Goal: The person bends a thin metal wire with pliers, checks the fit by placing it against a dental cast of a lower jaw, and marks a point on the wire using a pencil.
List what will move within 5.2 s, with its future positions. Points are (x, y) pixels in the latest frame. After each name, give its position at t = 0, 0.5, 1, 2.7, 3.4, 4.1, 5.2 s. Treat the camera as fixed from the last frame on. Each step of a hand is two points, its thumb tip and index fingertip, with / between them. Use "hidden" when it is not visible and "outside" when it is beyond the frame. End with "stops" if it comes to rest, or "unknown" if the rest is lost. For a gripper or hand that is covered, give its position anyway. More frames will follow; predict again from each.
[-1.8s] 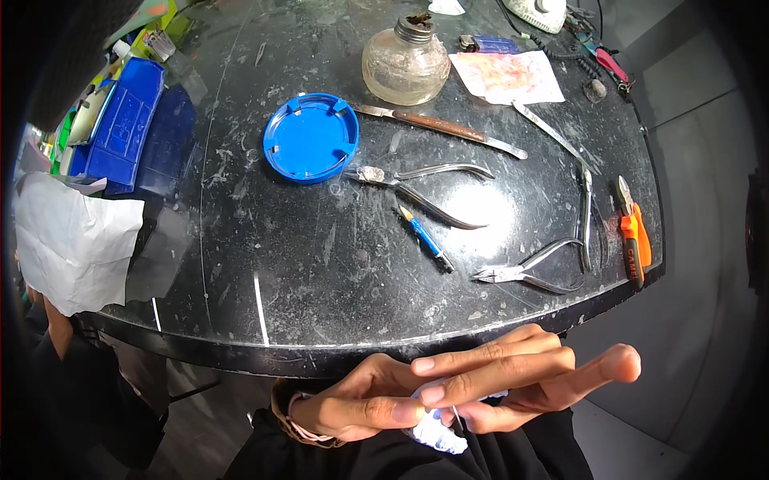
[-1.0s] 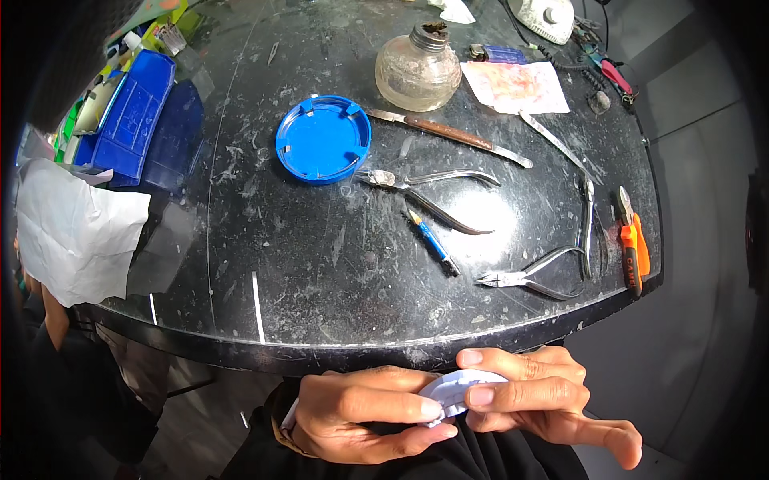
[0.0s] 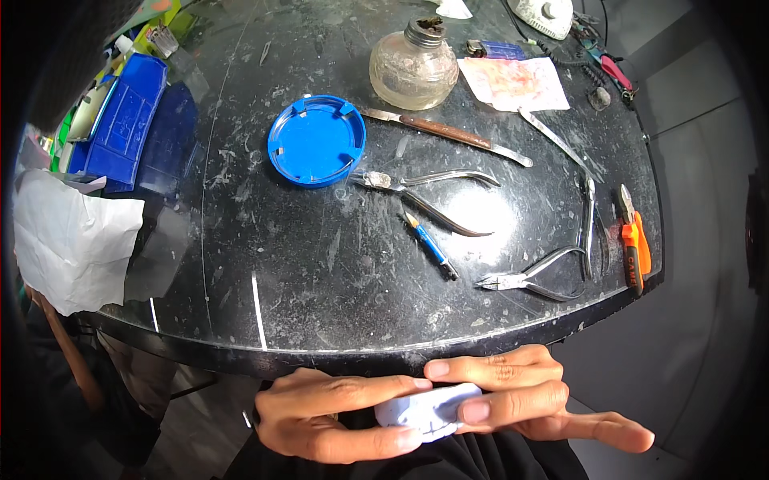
pale blue dental cast: (429, 409) (428, 417) (414, 403) (412, 362) (409, 362) (409, 359) (343, 290)
thin bent metal wire: (435, 427) hidden hidden (419, 361) stops
left hand: (415, 425)/(413, 428) (400, 426)/(406, 439) (408, 430)/(399, 418) (387, 390)/(387, 366) (382, 387)/(372, 368) (368, 387)/(369, 374) (410, 383)/(388, 362)
right hand: (503, 439)/(479, 399) (599, 445)/(516, 432) (427, 426)/(470, 385) (429, 375)/(573, 304) (406, 382)/(650, 297) (416, 387)/(631, 288) (410, 389)/(656, 302)

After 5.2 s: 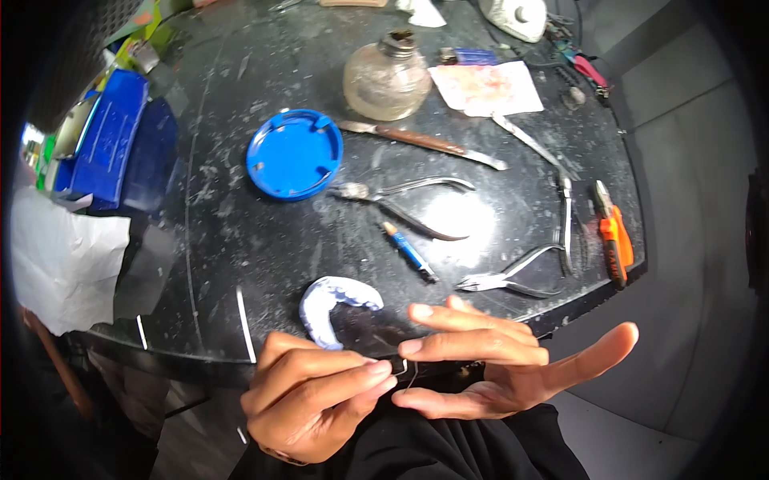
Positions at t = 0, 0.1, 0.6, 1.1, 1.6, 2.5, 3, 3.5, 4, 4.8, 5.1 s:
thin bent metal wire: (404, 365) (413, 361) (428, 363) (434, 391) (444, 399) (437, 399) (451, 405) (451, 402) (453, 406) (419, 357) (426, 372)
slim steel pliers: (566, 216) (566, 216) (566, 204) (533, 334) (490, 378) (550, 355) (488, 388) (488, 386) (491, 387) (523, 234) (519, 237)
left hand: (396, 383)/(374, 364) (393, 383)/(372, 372) (411, 382)/(396, 375) (418, 406)/(405, 400) (428, 413)/(422, 405) (414, 414)/(405, 409) (421, 420)/(418, 417) (423, 416)/(421, 414) (430, 421)/(424, 417) (400, 383)/(393, 376) (407, 382)/(399, 373)
right hand: (398, 390)/(629, 292) (449, 389)/(589, 289) (567, 229)/(582, 226) (543, 342)/(545, 326) (496, 390)/(502, 364) (546, 383)/(512, 315) (491, 399)/(510, 369) (489, 397)/(518, 372) (493, 390)/(522, 368) (532, 255)/(540, 239) (440, 406)/(439, 378)

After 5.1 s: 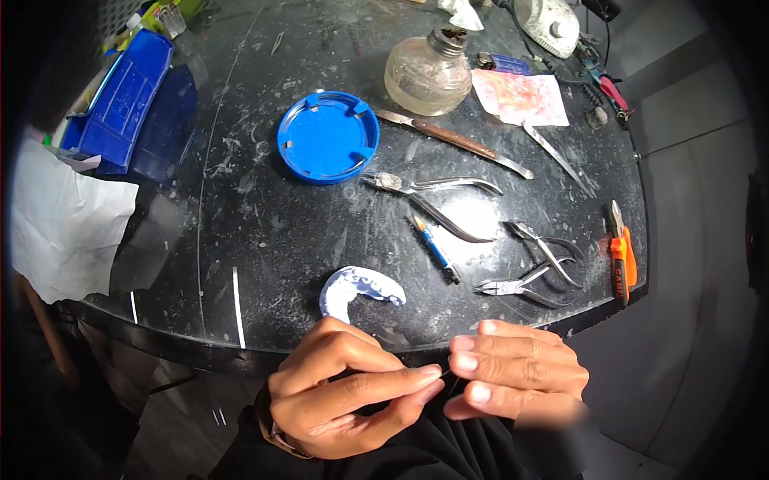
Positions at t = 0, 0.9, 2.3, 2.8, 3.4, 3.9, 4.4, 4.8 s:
pale blue dental cast: (351, 283) (351, 329) (372, 352) (381, 343) (396, 344) (383, 364) (391, 382) (383, 390)
thin bent metal wire: (449, 373) hidden (408, 365) (416, 363) (410, 356) (414, 391) (404, 391) (397, 406)
left hand: (427, 383)/(422, 373) (370, 347)/(342, 300) (352, 391)/(370, 302) (361, 387)/(373, 346) (357, 387)/(361, 356) (364, 407)/(356, 388) (354, 408)/(351, 387) (373, 434)/(368, 409)
right hand: (457, 409)/(465, 380) (367, 395)/(393, 362) (394, 388)/(593, 304) (409, 392)/(446, 317) (411, 390)/(601, 240) (419, 407)/(442, 337) (414, 424)/(557, 300) (412, 424)/(586, 314)

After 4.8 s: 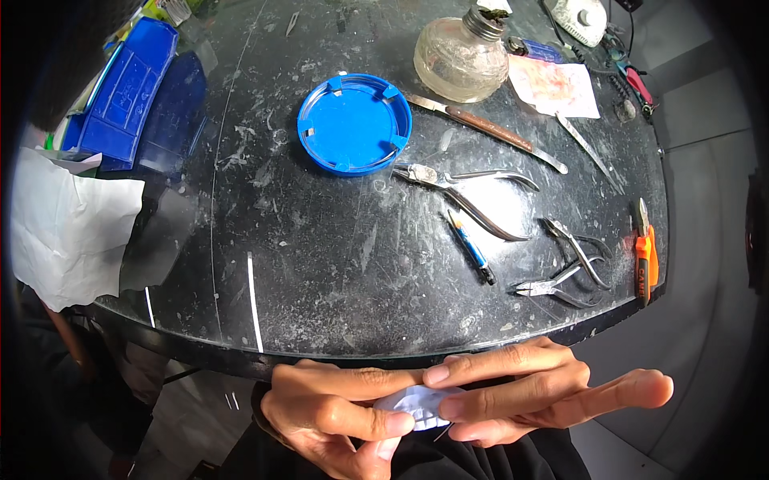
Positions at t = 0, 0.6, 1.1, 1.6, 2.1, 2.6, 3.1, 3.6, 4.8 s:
pale blue dental cast: (421, 406) (395, 358) (395, 360) (387, 355) (375, 355) (378, 353) (379, 353) (377, 365) (374, 309)
thin bent metal wire: (433, 418) (401, 359) (401, 361) (399, 356) (388, 354) (390, 353) (391, 352) (392, 368) (406, 333)
short blue pencil: (471, 248) (463, 247) (490, 280) (462, 380) (444, 377) (442, 374) (442, 372) (479, 336) (500, 309)
left hand: (403, 442)/(402, 420) (364, 385)/(352, 358) (366, 393)/(358, 360) (358, 391)/(353, 347) (351, 393)/(335, 354) (358, 395)/(331, 364) (361, 397)/(341, 365) (362, 402)/(345, 369) (367, 349)/(340, 315)
right hand: (441, 430)/(640, 343) (490, 289)/(471, 255) (502, 307)/(492, 291) (440, 400)/(482, 378) (430, 402)/(458, 383) (419, 394)/(458, 381) (423, 390)/(458, 380) (397, 404)/(438, 344) (397, 379)/(473, 326)

